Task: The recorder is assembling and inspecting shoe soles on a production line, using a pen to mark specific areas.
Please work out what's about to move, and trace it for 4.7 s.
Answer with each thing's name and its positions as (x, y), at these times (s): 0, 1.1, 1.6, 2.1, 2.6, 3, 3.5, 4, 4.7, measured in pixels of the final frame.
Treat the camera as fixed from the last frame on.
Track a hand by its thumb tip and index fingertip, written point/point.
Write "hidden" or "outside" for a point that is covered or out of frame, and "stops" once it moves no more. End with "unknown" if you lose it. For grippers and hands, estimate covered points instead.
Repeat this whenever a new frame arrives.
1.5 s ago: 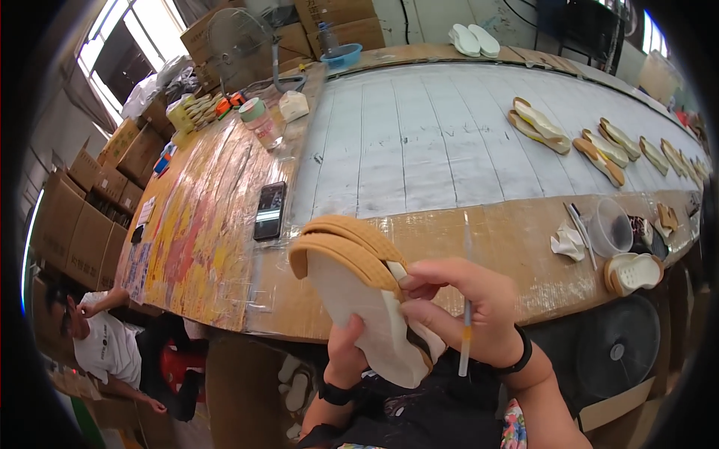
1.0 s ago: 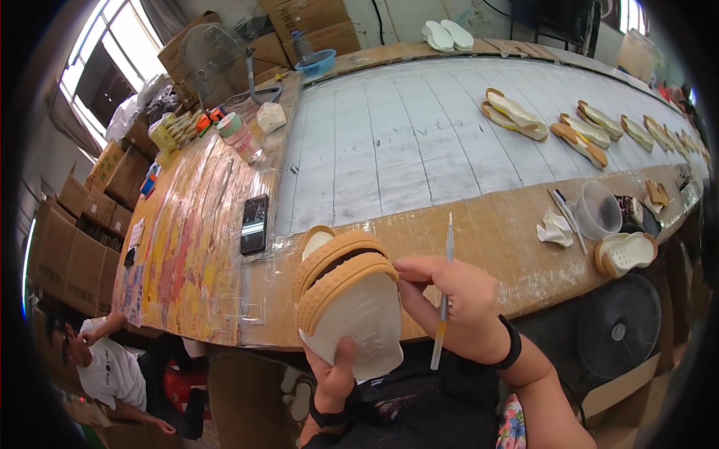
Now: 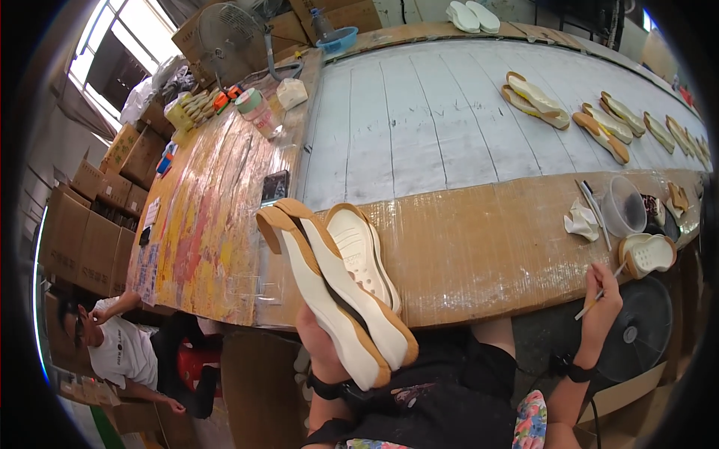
thin white marking pen: (599, 294) (421, 296) (428, 309) (439, 306) (447, 297) (447, 289) hidden hidden (541, 125)
pair of white and tan soles: (335, 294) (339, 283) (338, 304) (331, 315) (336, 340) (345, 338) (243, 343) hidden hidden
pair of white and tan soles: (362, 256) (376, 268) (362, 278) (357, 286) (373, 305) (386, 306) (232, 319) hidden hidden
pair of white and tan soles: (536, 101) (536, 101) (536, 101) (536, 101) (536, 101) (536, 101) (536, 101) (536, 101) (518, 101)
left hand: (310, 290)/(338, 267) (325, 285)/(347, 265) (327, 312)/(352, 285) (330, 339)/(353, 305) (344, 369)/(359, 326) (340, 350)/(367, 325) (266, 372)/(250, 345) (201, 385)/(194, 377) (388, 295)/(390, 301)
right hand: (594, 274)/(597, 264) (394, 288)/(387, 259) (399, 298)/(387, 277) (400, 296)/(394, 278) (400, 288)/(388, 254) (398, 282)/(390, 249) (422, 239)/(414, 224) (449, 228)/(438, 222) (534, 118)/(546, 119)

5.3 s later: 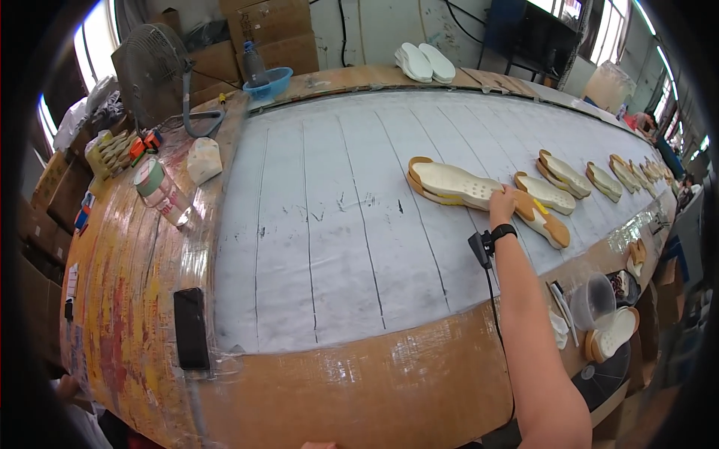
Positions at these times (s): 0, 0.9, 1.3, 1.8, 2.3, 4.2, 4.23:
pair of white and tan soles: (463, 186) outside outside outside outside outside outside
left hand: (333, 445)/(332, 447) (373, 433)/(337, 400) outside/(378, 442) outside/(365, 434) outside/(348, 423) outside outside
right hand: (495, 190)/(502, 183) (438, 445)/(402, 414) outside/(411, 416) outside/(412, 416) outside/(414, 401) outside outside

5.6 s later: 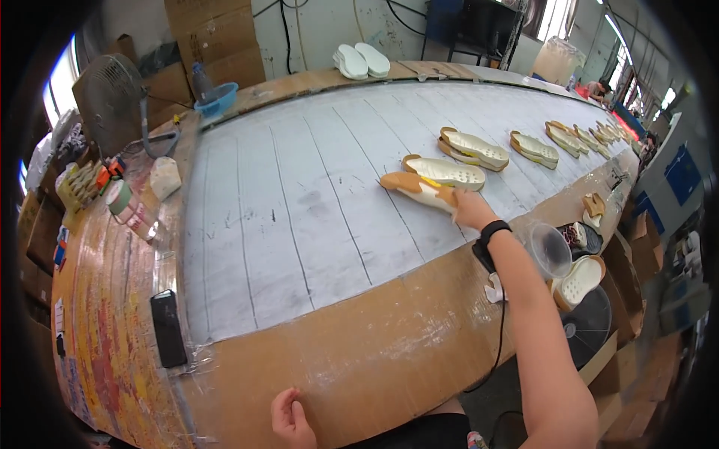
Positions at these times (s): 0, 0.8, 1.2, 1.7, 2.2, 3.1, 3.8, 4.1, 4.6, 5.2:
thin white marking pen: hidden hidden hidden (433, 391) (425, 417) outside outside (434, 446) (396, 315) (397, 280)
pair of white and tan soles: (429, 186) (428, 174) (359, 276) (376, 389) (368, 402) (320, 442) outside hidden hidden hidden
left hand: (296, 401)/(290, 392) (308, 405)/(302, 395) (362, 353)/(315, 325) (387, 419)/(353, 381) (391, 436)/(346, 393) (289, 425)/(307, 395) outside/(263, 447) unknown
right hand: (455, 211)/(460, 194) (453, 180)/(454, 181) (429, 305)/(401, 301) (431, 420)/(400, 352) (402, 445)/(390, 362) outside/(380, 423) outside/(387, 443) (404, 446)/(390, 422) (382, 312)/(378, 295) (402, 269)/(400, 267)

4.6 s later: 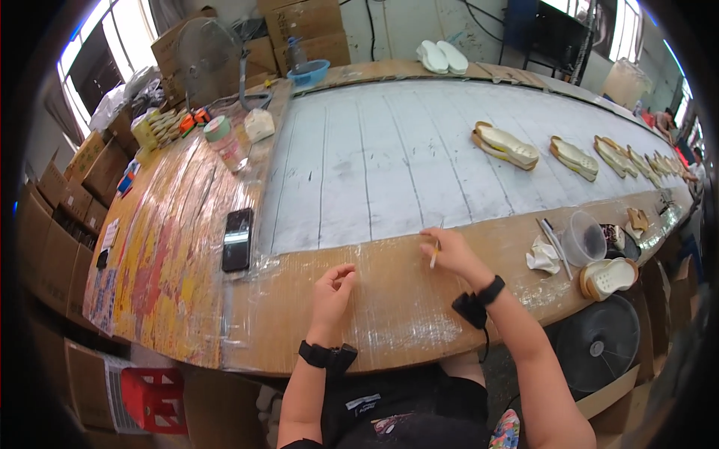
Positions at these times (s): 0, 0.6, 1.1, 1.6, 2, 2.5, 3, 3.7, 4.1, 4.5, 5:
thin white marking pen: (435, 254) (443, 235) (444, 236) (446, 236) (448, 235) (453, 237) (453, 236) (455, 235) stops
right hand: (424, 247)/(424, 235) (448, 226)/(447, 225) (448, 227)/(447, 225) (451, 227)/(450, 225) (453, 227)/(451, 225) (455, 226)/(455, 226) (455, 223)/(456, 224) (457, 224)/(458, 225) stops

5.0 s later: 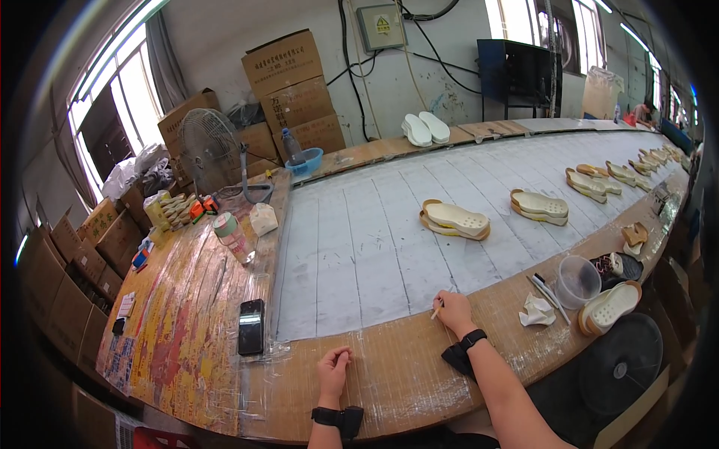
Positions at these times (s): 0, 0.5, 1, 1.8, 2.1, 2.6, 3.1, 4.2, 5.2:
thin white marking pen: (436, 310) (439, 309) (441, 310) hidden hidden hidden (452, 371) (452, 400) (448, 347)
pair of white and tan soles: (455, 220) (455, 220) (455, 220) (445, 220) (441, 223) (359, 293) (334, 382) (380, 388) (367, 378)
right hand: (437, 301)/(439, 301) (440, 300)/(441, 300) (444, 300)/(444, 300) (486, 219)/(487, 218) (479, 223)/(483, 214) (431, 311)/(418, 307) (430, 386)/(433, 338) (416, 426)/(433, 357) (425, 337)/(421, 314)

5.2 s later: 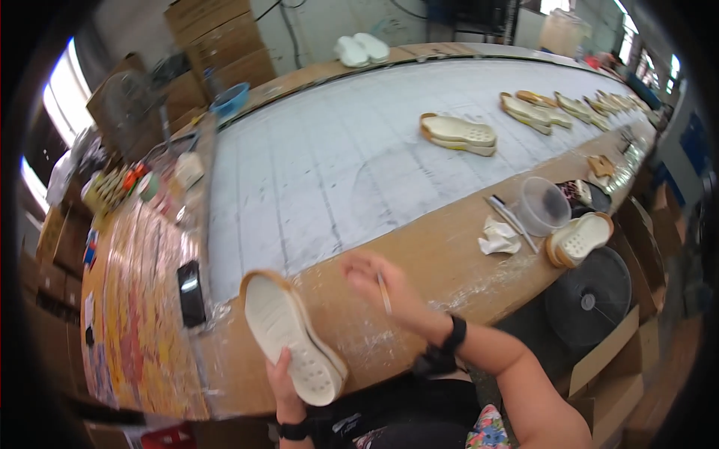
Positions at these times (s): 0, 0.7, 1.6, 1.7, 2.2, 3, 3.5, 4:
thin white marking pen: (383, 291) hidden hidden hidden (401, 352) (389, 376) (409, 396) (428, 420)
pair of white and tan soles: (294, 337) (296, 322) (255, 374) stops
pair of white and tan soles: (458, 134) (467, 140) (300, 326) (302, 332) (331, 368) (314, 359) (310, 385) (304, 387)
left hand: (284, 349)/(282, 331) (300, 351)/(284, 344) (352, 356)/(323, 319) (342, 366)/(326, 337) (358, 397)/(344, 357) (341, 367)/(333, 338) (278, 364)/(296, 333) (288, 366)/(314, 352)
right hand: (353, 281)/(348, 253) (500, 133)/(510, 142) (399, 332)/(385, 314) (397, 353)/(388, 330) (368, 378)/(374, 305) (363, 395)/(372, 315) (369, 431)/(380, 339) (396, 428)/(382, 367)

